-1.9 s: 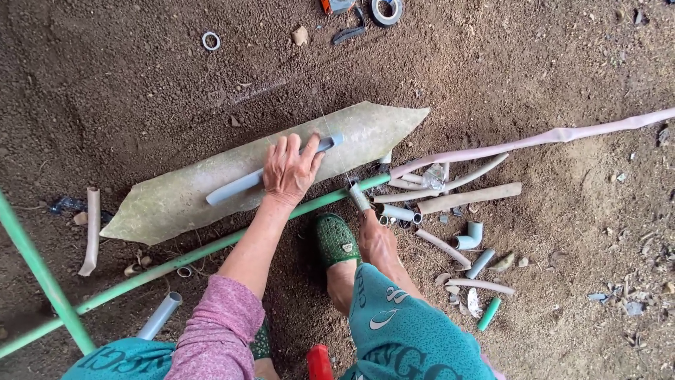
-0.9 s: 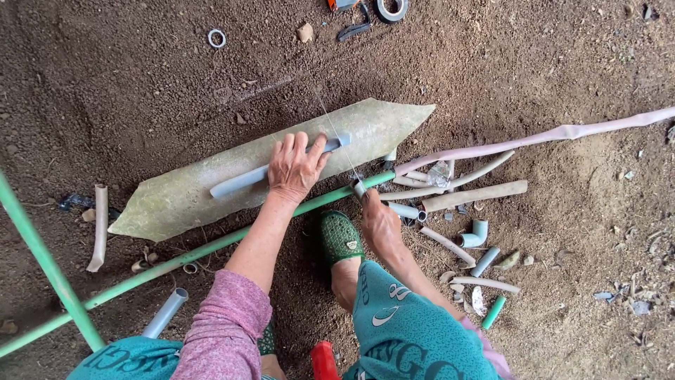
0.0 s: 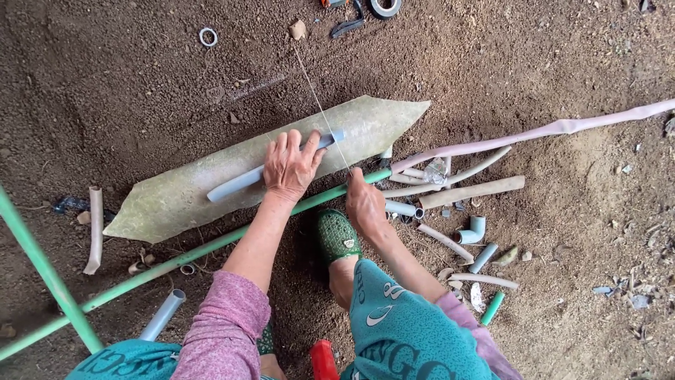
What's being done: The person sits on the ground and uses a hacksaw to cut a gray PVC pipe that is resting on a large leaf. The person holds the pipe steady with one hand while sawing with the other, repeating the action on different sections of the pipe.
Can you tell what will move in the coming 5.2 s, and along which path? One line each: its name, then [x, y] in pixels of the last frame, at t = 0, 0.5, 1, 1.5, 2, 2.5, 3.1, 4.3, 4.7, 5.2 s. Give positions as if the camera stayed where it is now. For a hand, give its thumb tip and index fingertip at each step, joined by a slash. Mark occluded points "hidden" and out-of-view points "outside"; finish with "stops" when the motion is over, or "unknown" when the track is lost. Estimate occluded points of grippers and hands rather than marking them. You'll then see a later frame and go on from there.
hacksaw blade with pipe handle: [329, 127] [330, 132] [339, 152] [336, 146] [328, 126] [328, 129] [323, 119] [327, 126] [336, 145] [337, 151]
left hand: [324, 147]/[315, 132] [324, 146]/[315, 131] [323, 147]/[313, 134] [322, 150]/[316, 133] [322, 148]/[310, 133] [321, 150]/[310, 148] [319, 147]/[309, 143] stops
right hand: [356, 180]/[349, 181] [356, 184]/[350, 187] [364, 198]/[358, 201] [357, 188]/[350, 192] [355, 180]/[349, 185] [350, 181]/[349, 185] [354, 177]/[345, 178] [354, 178]/[349, 182] [366, 194]/[359, 197] [369, 202]/[363, 207]

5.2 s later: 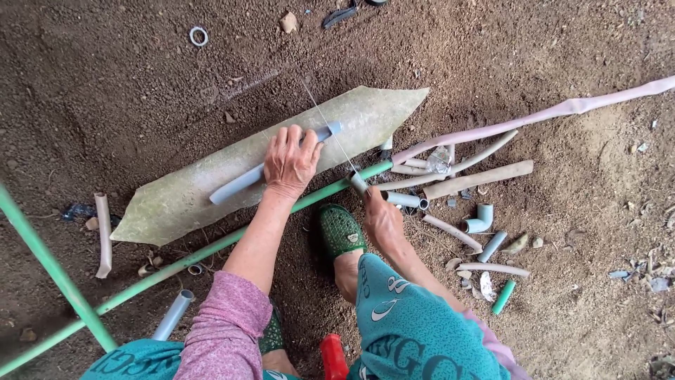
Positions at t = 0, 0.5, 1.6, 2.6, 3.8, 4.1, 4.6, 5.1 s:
hacksaw blade with pipe handle: [337, 144] [347, 156] [342, 148] [347, 157] [342, 149] [335, 136] [331, 128] [327, 122]
right hand: [371, 195]/[366, 200] [372, 206]/[371, 209] [370, 197]/[368, 205] [376, 208]/[373, 210] [374, 199]/[367, 203] [366, 186]/[358, 190] [360, 178]/[355, 183] [359, 176]/[352, 176]

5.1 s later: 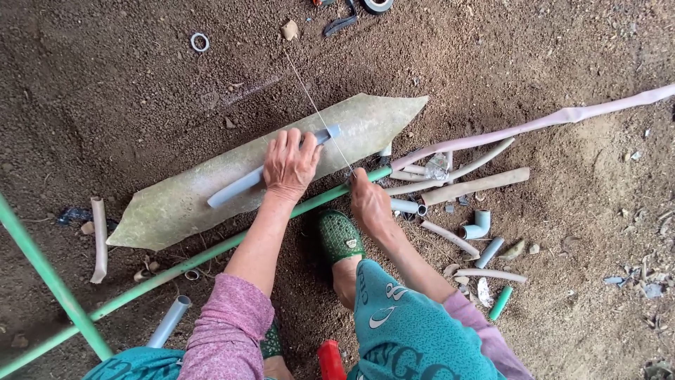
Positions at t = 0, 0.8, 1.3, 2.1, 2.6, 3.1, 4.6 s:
hacksaw blade with pipe handle: [327, 128] [346, 167] [344, 163] [340, 153] [347, 168] [344, 161] [340, 160]
right hand: [359, 181]/[351, 181] [371, 216]/[368, 219] [369, 209]/[367, 213] [368, 201]/[364, 203] [366, 217]/[368, 220] [375, 212]/[368, 213] [366, 207]/[362, 211]

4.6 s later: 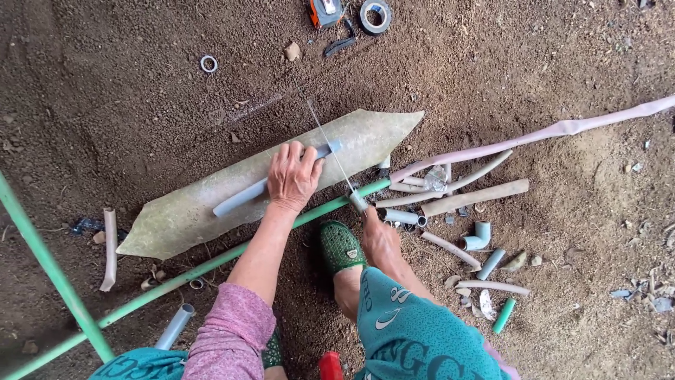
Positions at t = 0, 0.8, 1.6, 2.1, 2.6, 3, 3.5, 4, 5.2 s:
hacksaw blade with pipe handle: [344, 172] [340, 169] [343, 172] [343, 171] [331, 150] [322, 135] [320, 130] [326, 135] [333, 147]
right hand: [370, 218]/[365, 222] [368, 217]/[364, 219] [375, 223]/[372, 225] [378, 227]/[371, 224] [362, 201]/[355, 200] [356, 189]/[349, 188] [353, 183]/[349, 185] [354, 188]/[349, 190] [364, 199]/[356, 201]

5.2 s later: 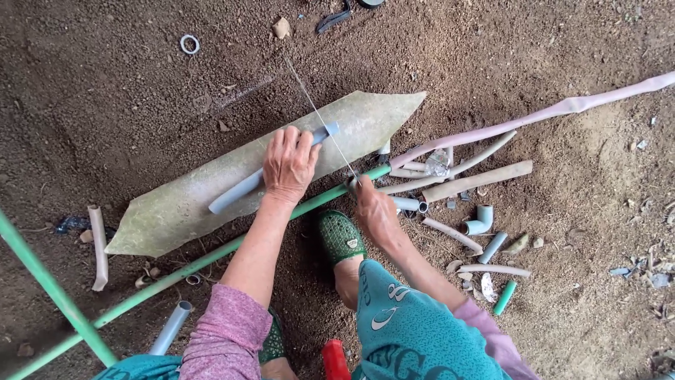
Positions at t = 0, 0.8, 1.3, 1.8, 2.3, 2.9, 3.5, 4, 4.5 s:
hacksaw blade with pipe handle: [330, 134] [334, 143] [339, 150] [335, 145] [338, 151] [336, 150] [346, 164] stops
right hand: [364, 188]/[356, 191] [369, 194]/[362, 199] [377, 208]/[369, 210] [367, 197]/[359, 196] [375, 206]/[369, 207] [370, 201]/[365, 208] [375, 220]/[372, 223] [374, 213]/[369, 214] [369, 214]/[370, 215]

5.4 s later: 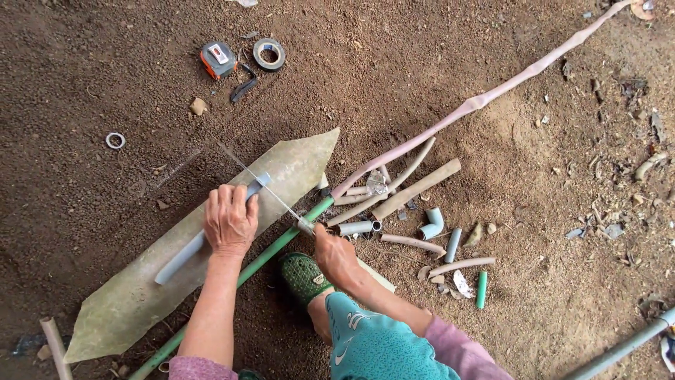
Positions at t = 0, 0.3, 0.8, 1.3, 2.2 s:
hacksaw blade with pipe handle: [277, 197] [263, 186] [270, 185] [256, 172] [270, 185]
right hand: [323, 236]/[317, 238] [306, 222]/[299, 224] [312, 225]/[305, 228] [299, 215]/[294, 218] [314, 228]/[310, 230]

